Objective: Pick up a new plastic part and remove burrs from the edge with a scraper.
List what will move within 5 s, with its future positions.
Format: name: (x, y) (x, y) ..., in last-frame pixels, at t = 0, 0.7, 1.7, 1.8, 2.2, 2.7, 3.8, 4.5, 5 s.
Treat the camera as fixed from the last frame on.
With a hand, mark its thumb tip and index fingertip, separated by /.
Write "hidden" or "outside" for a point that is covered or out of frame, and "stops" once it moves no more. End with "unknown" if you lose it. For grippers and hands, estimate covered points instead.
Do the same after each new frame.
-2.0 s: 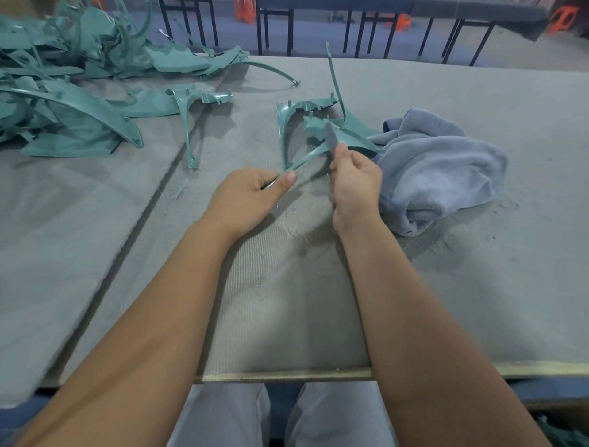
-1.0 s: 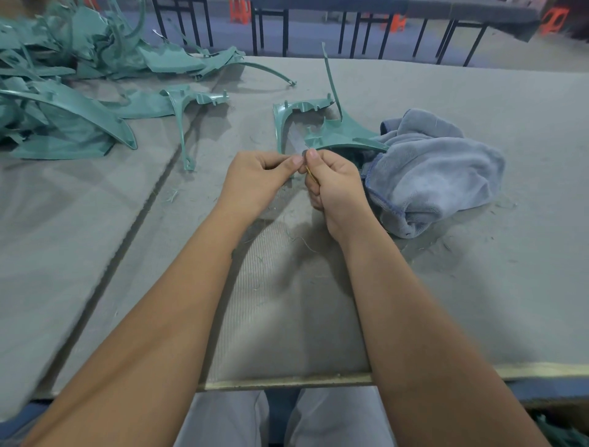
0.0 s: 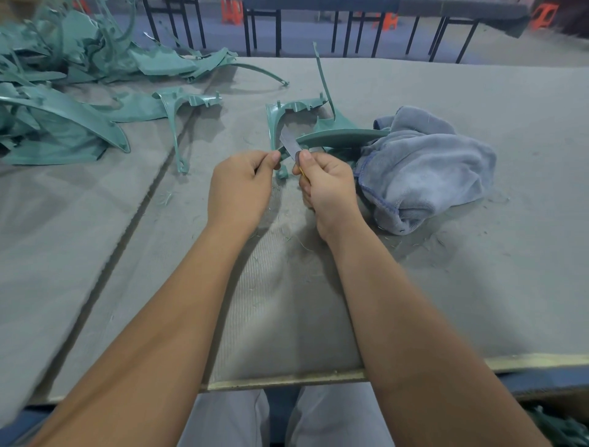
teal plastic panel with a long curved arm: (335, 138) (341, 138) (302, 136) (298, 141) (299, 143) stops
scraper knife with yellow handle: (296, 155) (307, 153) (346, 144) (351, 144) (357, 151) (350, 156) (350, 158) (336, 162) (349, 159)
left hand: (273, 149)/(281, 169) (280, 146)/(272, 171) (234, 149)/(236, 166) (247, 151)/(243, 148) (253, 154)/(239, 183) (253, 152)/(239, 184) (256, 154)/(247, 161) (274, 156)/(277, 147) (270, 152)/(273, 142)
right hand: (303, 154)/(298, 175) (311, 152)/(305, 173) (353, 142)/(337, 154) (364, 141)/(336, 150) (357, 156)/(348, 170) (351, 163)/(353, 179) (355, 162)/(345, 171) (347, 167)/(344, 183) (355, 167)/(351, 182)

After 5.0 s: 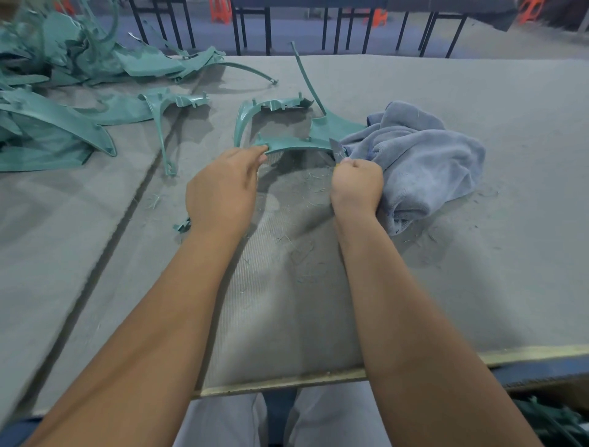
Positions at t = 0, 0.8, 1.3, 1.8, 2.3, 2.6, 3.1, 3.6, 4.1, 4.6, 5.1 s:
teal plastic panel with a long curved arm: (290, 144) (285, 146) (283, 145) (287, 129) (284, 118) (281, 119) (265, 112) stops
scraper knife with yellow handle: (339, 157) (309, 159) (302, 159) (352, 143) (353, 140) (328, 143) (293, 145) (286, 145) (290, 146) (309, 147) (273, 156)
left hand: (258, 152)/(262, 142) (266, 156)/(264, 149) (266, 154)/(260, 153) (273, 164)/(269, 186) (267, 156)/(266, 180) (266, 157)/(254, 180) (253, 146)/(245, 170) (259, 151)/(251, 173) (256, 149)/(248, 171) (260, 153)/(250, 175) (257, 149)/(251, 175)
right hand: (345, 165)/(342, 180) (325, 165)/(327, 185) (312, 164)/(319, 182) (362, 144)/(333, 153) (347, 147)/(339, 145) (326, 153)/(316, 154) (295, 158)/(284, 162) (292, 161)/(280, 161) (293, 160)/(285, 160) (305, 154)/(298, 156) (275, 171)/(268, 172)

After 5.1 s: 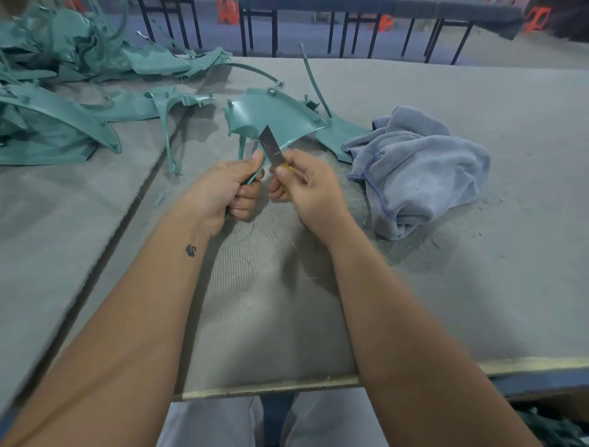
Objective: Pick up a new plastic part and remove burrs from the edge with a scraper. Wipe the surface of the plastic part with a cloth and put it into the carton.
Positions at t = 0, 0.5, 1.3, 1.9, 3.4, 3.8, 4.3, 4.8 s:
teal plastic panel with a long curved arm: (271, 117) (268, 120) (241, 94) (263, 108) (263, 100) (294, 119) (278, 128) (289, 116)
scraper knife with yellow handle: (277, 157) (285, 157) (300, 175) stops
blue-grey cloth: (420, 170) (420, 170) (420, 170) (403, 174) (377, 160) (371, 179) (381, 174) (386, 177)
left hand: (262, 150)/(255, 175) (258, 156)/(253, 178) (252, 143)/(251, 162) (266, 159)/(254, 178) (263, 159)/(250, 179) (269, 162)/(263, 140) (276, 168)/(266, 186) (275, 164)/(284, 170)
right hand: (279, 172)/(271, 172) (284, 171)/(276, 171) (320, 148)/(309, 155) (400, 132)/(416, 118) (438, 89)/(428, 96) (355, 147)/(350, 141) (297, 157)/(295, 151) (319, 150)/(317, 154)

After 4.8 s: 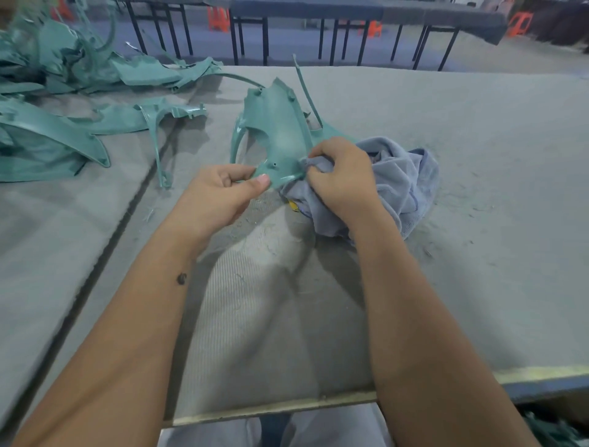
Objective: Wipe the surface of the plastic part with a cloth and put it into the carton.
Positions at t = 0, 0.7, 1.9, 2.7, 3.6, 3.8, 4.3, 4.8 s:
teal plastic panel with a long curved arm: (280, 131) (283, 125) (251, 145) (244, 154) (225, 192) (227, 192) (219, 153) (224, 161)
blue-grey cloth: (377, 189) (369, 192) (372, 193) (370, 193) (361, 192) (366, 194) (368, 193) (372, 190)
left hand: (267, 178)/(276, 184) (254, 180)/(255, 174) (217, 151)/(230, 140) (214, 159)/(231, 150) (189, 159)/(190, 184) (189, 160)/(195, 184) (189, 152)/(194, 145) (220, 166)/(215, 147)
right hand: (310, 162)/(309, 166) (323, 150)/(327, 152) (303, 161)/(299, 160) (252, 184)/(262, 195) (271, 226)/(266, 233) (277, 203)/(273, 209) (272, 192)/(266, 195) (323, 137)/(319, 141)

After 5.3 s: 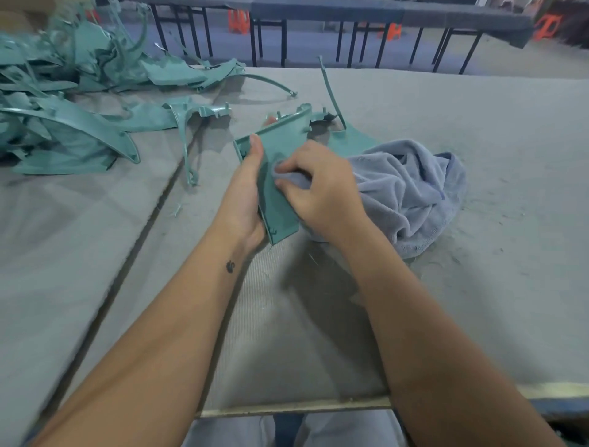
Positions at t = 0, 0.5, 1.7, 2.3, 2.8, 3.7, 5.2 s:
teal plastic panel with a long curved arm: (274, 170) (285, 172) (254, 152) (287, 165) (287, 168) (270, 165) (283, 155)
left hand: (253, 139)/(299, 151) (261, 145)/(297, 153) (219, 140)/(248, 137) (272, 142)/(294, 146) (243, 131)/(285, 118) (248, 138)/(281, 149) (240, 138)/(273, 142)
right hand: (283, 178)/(284, 173) (328, 146)/(320, 148) (286, 192)/(289, 199) (328, 139)/(329, 130) (331, 140)/(326, 132) (286, 171)/(279, 167) (331, 156)/(336, 166)

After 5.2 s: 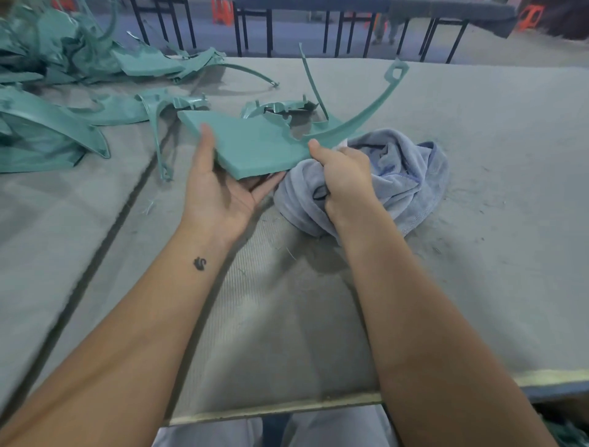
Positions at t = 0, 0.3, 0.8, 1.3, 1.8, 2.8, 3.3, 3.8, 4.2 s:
teal plastic panel with a long curved arm: (258, 146) (250, 142) (239, 146) (211, 136) (226, 145) (229, 143) (237, 121) (219, 130) (232, 138)
blue-grey cloth: (377, 182) (377, 182) (365, 179) (353, 174) (365, 179) (378, 185) (366, 186) (364, 186) (373, 182)
left hand: (209, 128)/(247, 132) (249, 162)/(246, 150) (236, 164)/(223, 148) (208, 155)/(205, 147) (225, 162)/(207, 147) (225, 155)/(226, 148) (224, 140)/(257, 151) (201, 138)/(256, 148) (252, 171)/(250, 153)
right hand: (309, 146)/(314, 156) (299, 151)/(304, 157) (321, 144)/(322, 130) (380, 120)/(362, 126) (387, 122)/(382, 115) (325, 148)/(308, 143) (239, 189)/(226, 185) (245, 194)/(235, 195) (316, 132)/(303, 121)

